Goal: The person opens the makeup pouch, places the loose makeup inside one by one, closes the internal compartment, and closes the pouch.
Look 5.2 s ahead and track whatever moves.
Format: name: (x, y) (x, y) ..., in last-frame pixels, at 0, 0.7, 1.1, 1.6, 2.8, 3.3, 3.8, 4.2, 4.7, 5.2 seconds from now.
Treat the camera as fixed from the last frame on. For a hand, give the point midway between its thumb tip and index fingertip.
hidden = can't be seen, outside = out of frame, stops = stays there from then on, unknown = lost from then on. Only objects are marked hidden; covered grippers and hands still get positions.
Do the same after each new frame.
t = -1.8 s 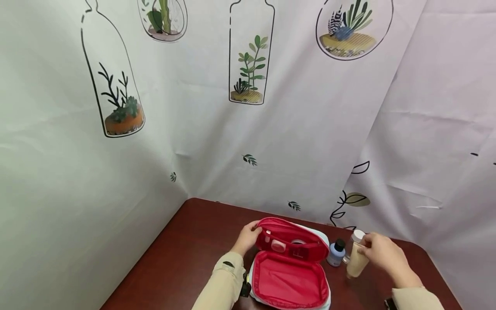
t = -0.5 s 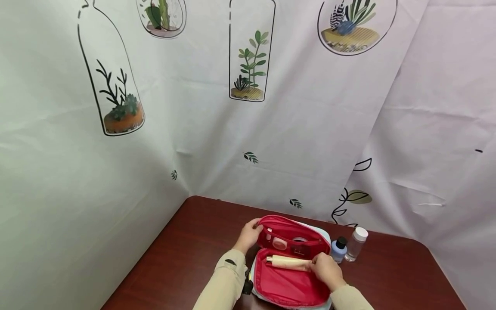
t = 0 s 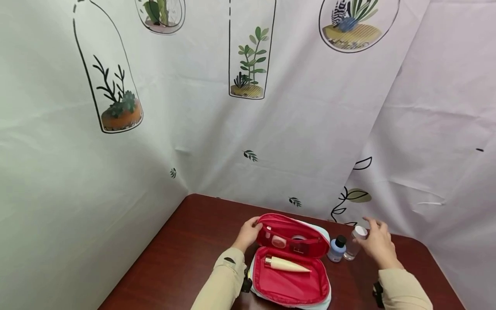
clear bottle with white cap: (354, 243) (359, 243) (352, 258) (291, 282) (286, 275) stops
blue bottle with black cap: (336, 249) (336, 249) (336, 249) (336, 249) (336, 249) (335, 250) (342, 261) (323, 269) (317, 278) (315, 276)
right hand: (358, 233) (360, 233) (353, 244) (308, 283) unknown

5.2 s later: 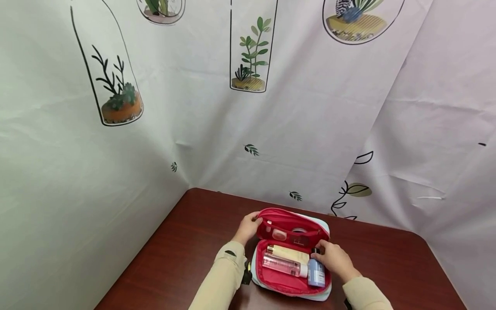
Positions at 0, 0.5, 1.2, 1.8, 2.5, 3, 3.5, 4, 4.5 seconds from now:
left hand: (259, 218) (261, 217) (280, 212) (317, 243) (317, 240) (311, 238) (303, 238) (301, 237) (296, 236)
right hand: (313, 258) (313, 264) (326, 233) (325, 234) stops

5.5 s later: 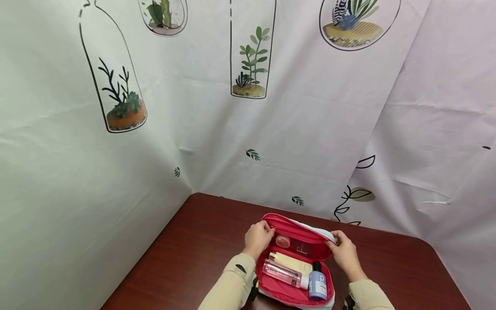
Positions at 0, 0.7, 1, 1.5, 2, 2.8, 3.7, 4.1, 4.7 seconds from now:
light blue makeup pouch with red lining: (296, 262) (295, 261) (294, 263) (296, 270) (296, 273) (297, 270) (295, 259) (293, 257) (289, 261)
left hand: (269, 235) (259, 228) (259, 233) (255, 255) (284, 253) (311, 275) (307, 260) (304, 256) (299, 253)
right hand: (329, 243) (328, 244) (329, 255) (334, 275) (333, 260) (327, 254) (335, 256) stops

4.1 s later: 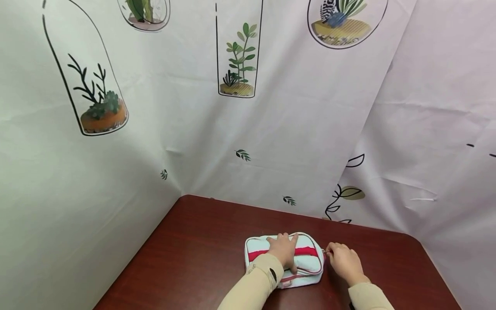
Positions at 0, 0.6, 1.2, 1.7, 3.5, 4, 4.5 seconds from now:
light blue makeup pouch with red lining: (284, 259) (281, 263) (280, 267) (279, 268) (275, 268) (276, 265) hidden
left hand: (296, 257) (291, 255) (285, 253) (283, 251) (289, 275) (288, 267) unknown
right hand: (328, 258) (324, 257) (319, 266) (312, 273) (303, 285) (313, 277) unknown

